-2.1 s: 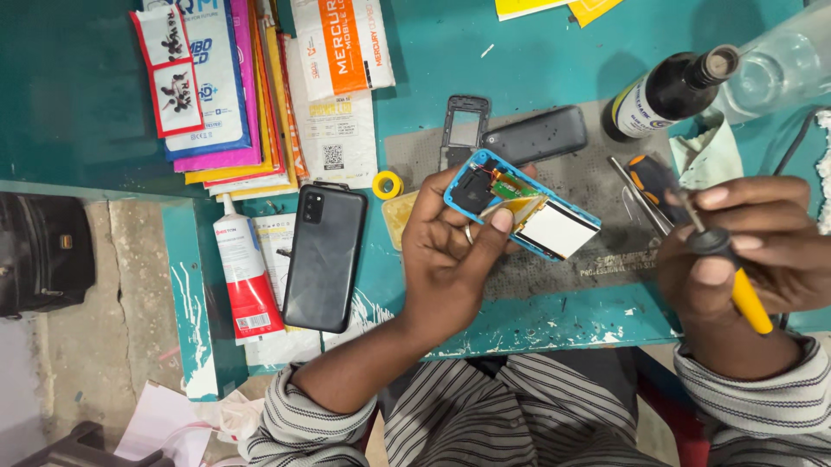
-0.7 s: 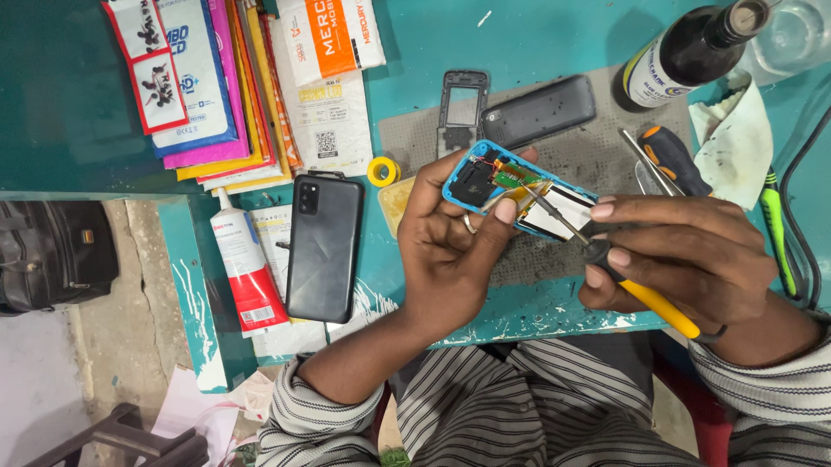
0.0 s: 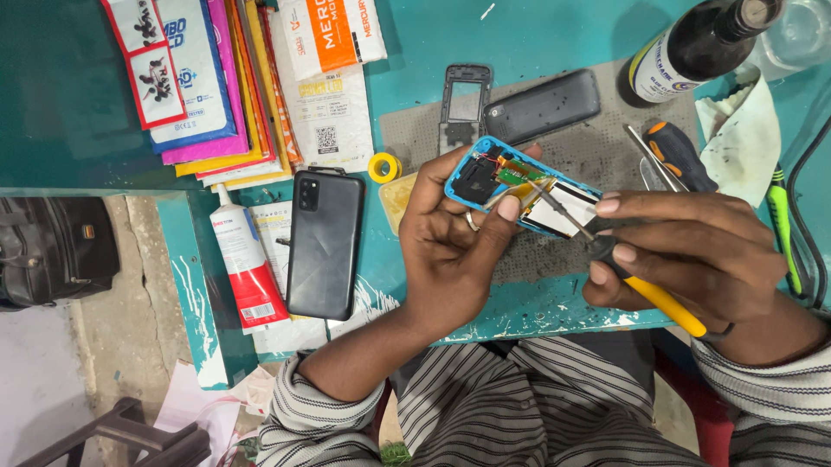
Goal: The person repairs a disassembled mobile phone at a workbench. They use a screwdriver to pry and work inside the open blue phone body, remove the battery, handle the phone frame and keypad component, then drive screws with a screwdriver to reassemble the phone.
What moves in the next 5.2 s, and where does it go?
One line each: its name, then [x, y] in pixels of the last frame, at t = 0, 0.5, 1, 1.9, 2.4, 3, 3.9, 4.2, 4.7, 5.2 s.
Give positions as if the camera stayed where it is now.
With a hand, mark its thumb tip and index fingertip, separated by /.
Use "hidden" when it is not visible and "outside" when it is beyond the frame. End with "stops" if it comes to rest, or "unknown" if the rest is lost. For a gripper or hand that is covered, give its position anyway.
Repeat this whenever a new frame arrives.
blue phone body: [523, 188] [525, 187] [523, 189] [520, 189] [522, 188] [521, 189] [509, 169] [489, 172] [506, 169] [511, 166]
yellow-handled soldering iron: [630, 272] [634, 270] [638, 273] [634, 275] [634, 274] [635, 275] [813, 190] outside outside outside
left hand: [510, 206]/[487, 159] [512, 206]/[492, 158] [510, 206]/[491, 161] [509, 209]/[486, 165] [510, 207]/[488, 166] [511, 209]/[486, 165] [479, 159]/[484, 136] [464, 165]/[470, 136] [487, 174]/[482, 125] [496, 155]/[491, 129]
right hand: [585, 256]/[616, 249] [591, 251]/[622, 249] [595, 255]/[628, 248] [590, 264]/[616, 250] [590, 262]/[615, 246] [591, 263]/[615, 247] outside/[830, 202] outside outside outside

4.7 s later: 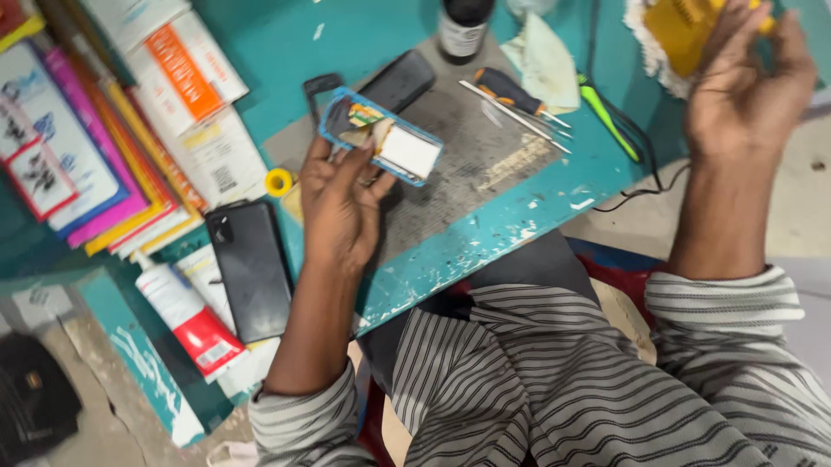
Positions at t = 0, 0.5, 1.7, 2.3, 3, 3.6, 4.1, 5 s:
blue phone body: [380, 136] [369, 135] [355, 133] [353, 130] [370, 136] [315, 112] [316, 112] [367, 120]
yellow-handled soldering iron: [753, 16] outside hidden hidden hidden hidden hidden hidden
left hand: [365, 144]/[349, 109] [368, 128]/[358, 110] [364, 119]/[362, 110] [363, 117]/[367, 118] [361, 114]/[371, 120] [301, 104]/[319, 113] [303, 104]/[320, 106] [345, 113]/[369, 121]
right hand: [787, 10]/outside [768, 8]/outside unknown

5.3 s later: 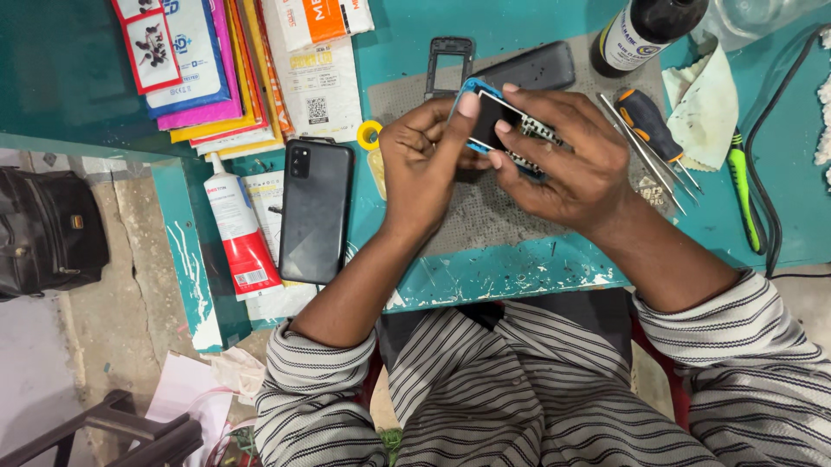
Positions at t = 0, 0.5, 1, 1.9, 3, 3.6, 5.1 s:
blue phone body: [509, 128] [510, 125] [495, 123] [506, 197] stops
dark phone front frame with keypad: [449, 66] [449, 66] [449, 66] [449, 66] [461, 97] [457, 102] [508, 98]
dark gray phone back cover: [525, 69] [525, 69] [525, 69] [525, 69] [549, 74] [539, 105] hidden
left hand: [468, 107]/[482, 108] [481, 112]/[485, 94] [474, 101]/[476, 103] [431, 174]/[417, 102] [453, 118]/[415, 57] [448, 114]/[438, 101] [393, 70]/[406, 59]
right hand: [492, 151]/[503, 129] [513, 125]/[515, 111] [487, 154]/[500, 124] [461, 162]/[474, 116] [465, 136]/[478, 113] [466, 130]/[490, 87] [527, 94]/[524, 63]

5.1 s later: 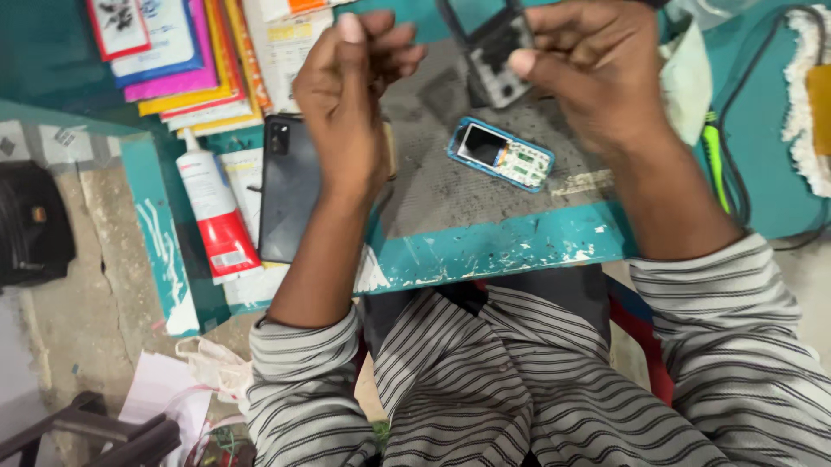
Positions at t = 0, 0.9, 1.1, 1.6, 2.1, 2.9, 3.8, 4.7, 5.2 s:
dark phone front frame with keypad: [490, 42] [486, 71] [474, 74] [500, 121] [513, 134] [408, 51] [484, 146] [505, 149] [503, 153]
pale green cleaning cloth: [688, 80] [688, 80] [688, 80] [702, 84] [651, 105] [485, 135] [684, 65] stops
left hand: [373, 35]/[386, 25] [484, 102]/[461, 60] [488, 107]/[483, 84] [504, 151]/[520, 101] [509, 166]/[531, 104] [422, 69]/[408, 4] [493, 180]/[473, 124] [467, 208]/[453, 197] [467, 207]/[455, 191]
right hand: [508, 64]/[505, 31] [508, 99]/[516, 82] [596, 126]/[596, 96] [738, 91]/[755, 91] [651, 125]/[666, 100] [489, 171]/[477, 139] [577, 165]/[575, 135] [531, 183]/[515, 158] [519, 198]/[514, 169]

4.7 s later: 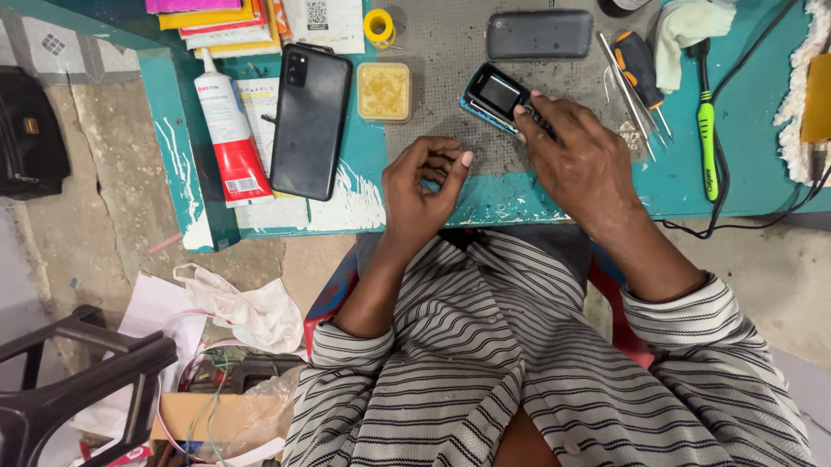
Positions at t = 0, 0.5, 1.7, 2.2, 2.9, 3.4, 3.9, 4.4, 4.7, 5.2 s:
blue phone body: [504, 117] [509, 108] [513, 112] [514, 118] [525, 114] [496, 125] [506, 118] [520, 117] [520, 115] [534, 137]
dark phone front frame with keypad: [512, 101] [509, 105] [511, 111] [514, 105] [524, 112] [491, 132] [505, 127] [520, 123] [521, 121] [531, 146]
left hand: [469, 155]/[457, 143] [469, 153]/[460, 137] [470, 105]/[490, 68] [482, 122]/[497, 89] [491, 127]/[480, 73] [482, 142]/[483, 119] [489, 129]/[492, 113] [488, 129]/[490, 116] [487, 129]/[489, 114] [517, 155]/[516, 126]
right hand: [531, 137]/[519, 111] [518, 151]/[517, 123] [516, 146]/[535, 93] [542, 131]/[529, 98] [558, 122]/[550, 110] [514, 133]/[508, 113] [521, 127]/[516, 104] [550, 119]/[543, 99] [551, 121]/[544, 97] [543, 151]/[555, 113]

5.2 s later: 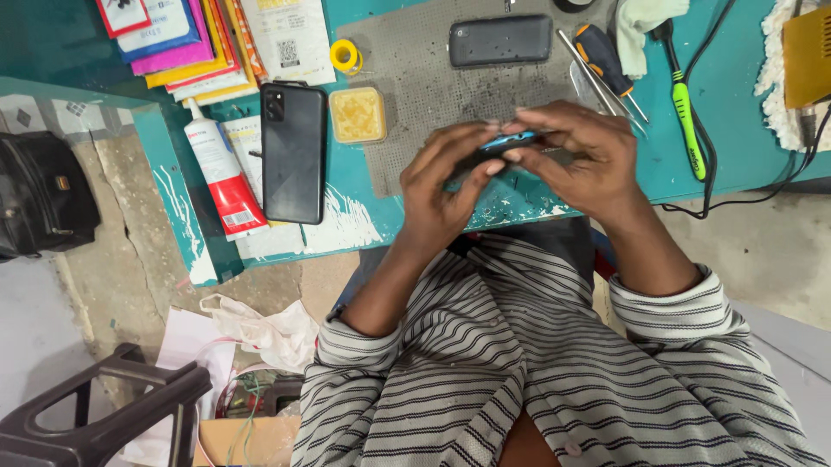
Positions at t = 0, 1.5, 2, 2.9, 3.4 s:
blue phone body: [504, 140] [495, 134] [494, 126] [477, 135] [490, 138]
dark phone front frame with keypad: [504, 148] [508, 147] [496, 135] [475, 143] [489, 146]
left hand: [492, 159]/[486, 131] [459, 148]/[458, 128] [460, 148]/[456, 127] [462, 148]/[453, 127] [461, 154]/[455, 139]
right hand: [518, 152]/[523, 113] [502, 152]/[499, 127] [513, 144]/[521, 96] [500, 153]/[497, 125] [521, 154]/[520, 123]

